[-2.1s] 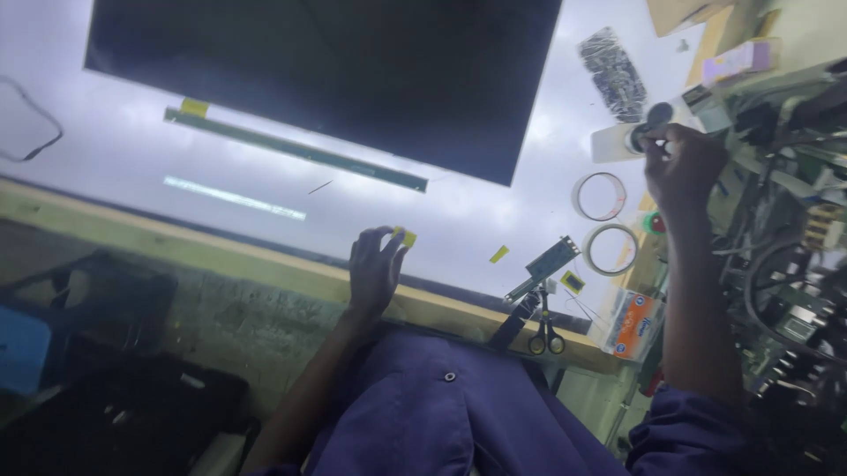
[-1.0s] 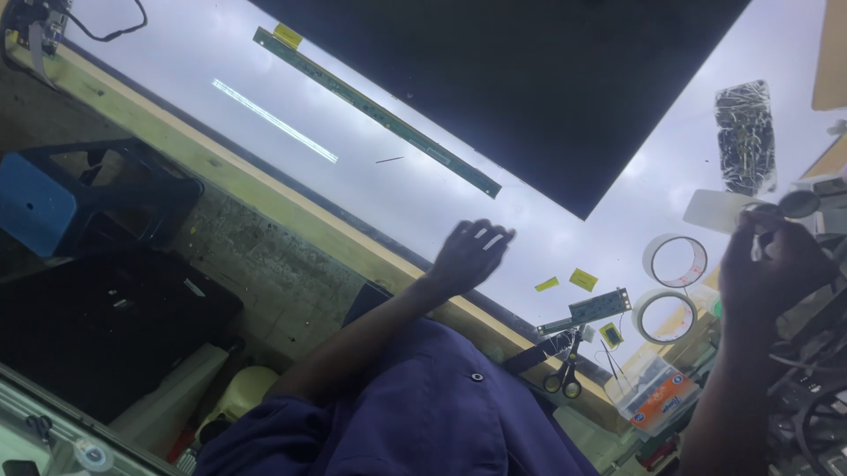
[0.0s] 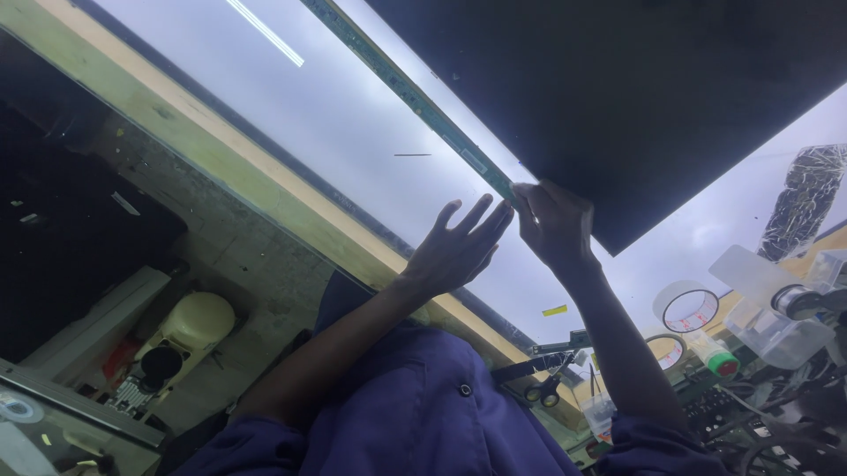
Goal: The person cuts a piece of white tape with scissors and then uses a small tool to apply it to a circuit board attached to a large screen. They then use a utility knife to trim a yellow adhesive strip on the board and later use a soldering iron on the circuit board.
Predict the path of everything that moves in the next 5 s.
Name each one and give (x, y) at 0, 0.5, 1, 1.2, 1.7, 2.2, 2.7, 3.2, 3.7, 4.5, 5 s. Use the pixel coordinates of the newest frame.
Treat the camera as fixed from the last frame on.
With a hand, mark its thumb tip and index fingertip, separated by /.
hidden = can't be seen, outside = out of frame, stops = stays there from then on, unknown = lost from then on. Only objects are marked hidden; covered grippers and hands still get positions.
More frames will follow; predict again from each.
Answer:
small white cotton wad: (515, 188) (519, 185) (816, 308) (816, 300) (810, 299) (815, 304) (812, 293) (523, 194) stops
left hand: (492, 245)/(514, 214) (495, 244)/(518, 214) (510, 244)/(533, 216) (512, 245)/(533, 216) (511, 245)/(531, 217) (510, 246)/(530, 217) (504, 244)/(524, 211) (494, 245)/(517, 214) stops
right hand: (518, 190)/(520, 197) (527, 190)/(529, 195) (834, 316)/(836, 314) (837, 309)/(835, 310) (829, 306)/(828, 307) (826, 312)/(829, 311) (822, 301)/(815, 305) (529, 198)/(529, 201) (526, 199)/(524, 203) (526, 201)/(532, 209) (528, 202)/(532, 207)

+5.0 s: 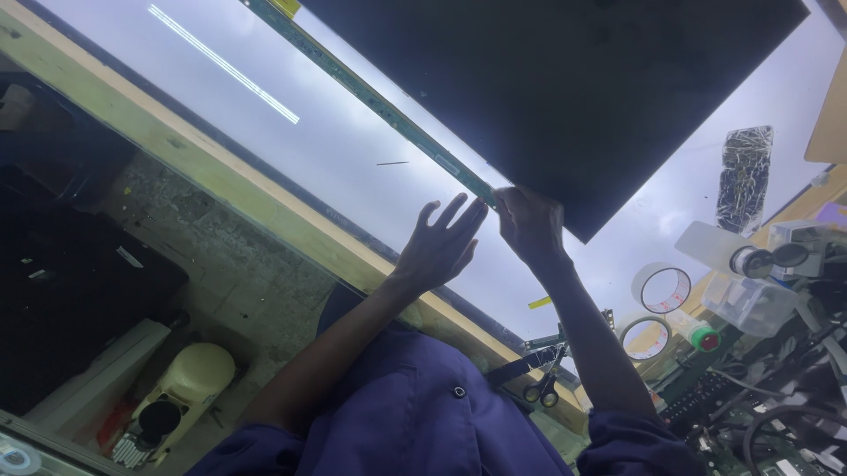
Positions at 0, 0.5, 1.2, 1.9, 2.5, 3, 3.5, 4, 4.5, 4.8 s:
small green circuit board with gold corner: (605, 320) (605, 320) (605, 320) (598, 348) (519, 286) (533, 222) (525, 215) (521, 210) stops
small white cotton wad: (496, 193) (567, 231) (623, 277) (623, 277) (623, 277) hidden hidden hidden hidden hidden
left hand: (472, 240)/(490, 207) (485, 241)/(501, 213) (487, 245)/(503, 220) (496, 282)/(513, 270) (509, 271)/(509, 271) (495, 239)/(495, 204) (484, 228)/(493, 206) (483, 222)/(492, 203) (488, 229)/(492, 211) (489, 230)/(492, 210)
right hand: (495, 195)/(498, 198) (576, 241)/(576, 242) (622, 333)/(649, 318) (594, 353)/(602, 355) (518, 297)/(514, 279) (523, 212)/(509, 194) (514, 201)/(502, 187) (522, 191)/(502, 182) stops

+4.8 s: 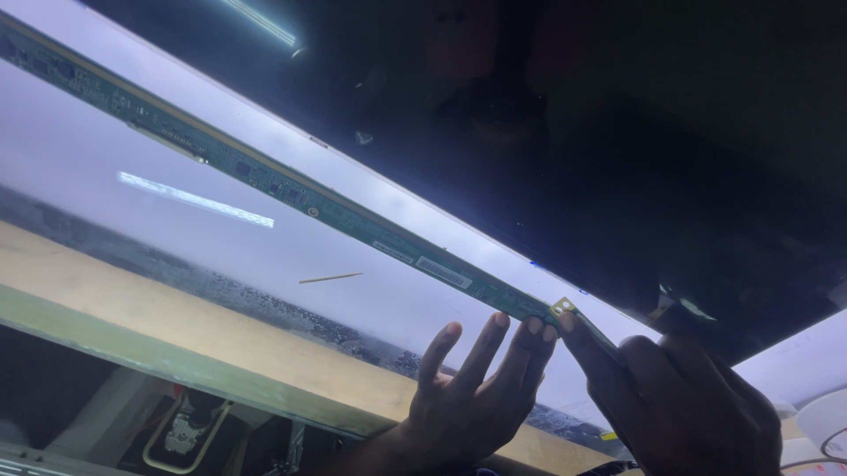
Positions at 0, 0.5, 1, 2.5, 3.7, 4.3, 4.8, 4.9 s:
small green circuit board with gold corner: (598, 337) (602, 340) (596, 333) (583, 332) (562, 320) (572, 327) (571, 322) (560, 315)
right hand: (610, 332)/(572, 307) (630, 324)/(584, 305) (623, 329)/(578, 302) (589, 318)/(556, 291) (563, 315)/(539, 284) (571, 319)/(546, 289) (562, 318)/(544, 286) (554, 314)/(541, 280)

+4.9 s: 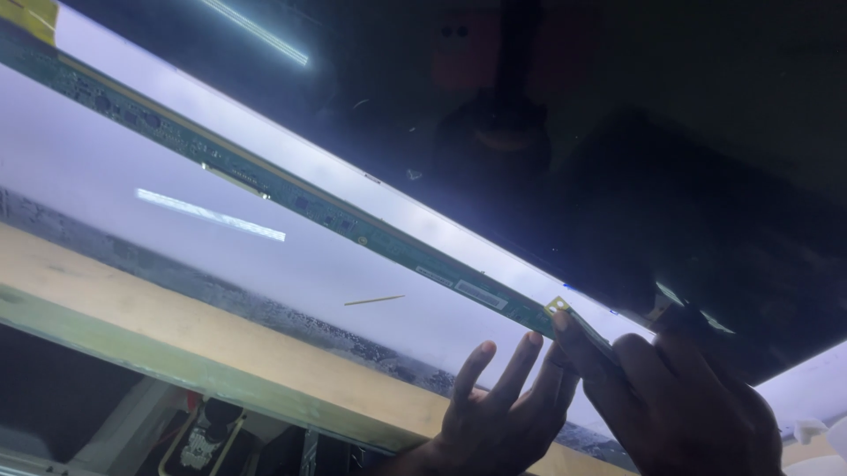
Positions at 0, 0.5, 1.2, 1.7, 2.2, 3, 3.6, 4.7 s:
small green circuit board with gold corner: (592, 336) (599, 341) (590, 335) (609, 349) (634, 358) (635, 355) (635, 354) (625, 348)
right hand: (586, 335)/(572, 304) (600, 341)/(578, 309) (581, 337)/(570, 308) (631, 347)/(594, 319) (665, 358)/(615, 327) (668, 352)/(625, 326) (673, 350)/(621, 322) (655, 343)/(610, 317)

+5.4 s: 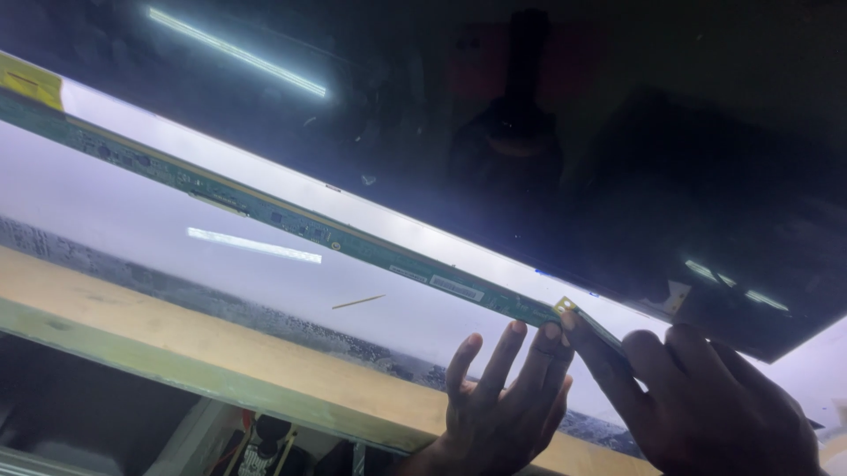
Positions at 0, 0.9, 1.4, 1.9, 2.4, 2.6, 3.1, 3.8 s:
small green circuit board with gold corner: (601, 332) (584, 325) (576, 323) (581, 326) (607, 336) (614, 337) stops
right hand: (634, 324)/(580, 300) (628, 322)/(568, 299) (607, 318)/(558, 296) (609, 326)/(562, 302) (624, 374)/(587, 309) (646, 340)/(591, 311) (655, 336)/(594, 313) (654, 331)/(592, 309)

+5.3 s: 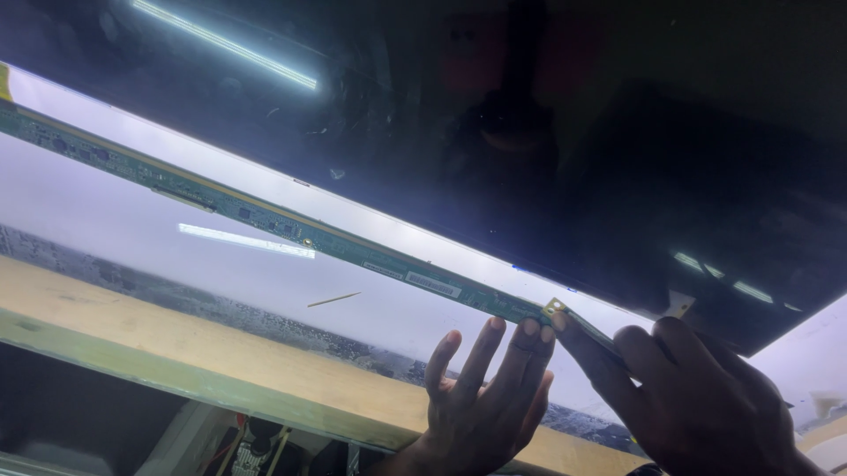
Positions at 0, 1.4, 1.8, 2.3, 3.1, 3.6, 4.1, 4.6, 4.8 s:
small green circuit board with gold corner: (592, 332) (592, 331) (595, 333) (597, 333) (584, 329) (583, 327) (568, 324) (544, 316) (569, 333)
right hand: (632, 325)/(572, 305) (639, 328)/(572, 302) (636, 331)/(566, 300) (620, 358)/(575, 309) (622, 321)/(561, 299) (613, 323)/(556, 303) (588, 316)/(542, 296) (556, 317)/(516, 289) (596, 318)/(544, 302)

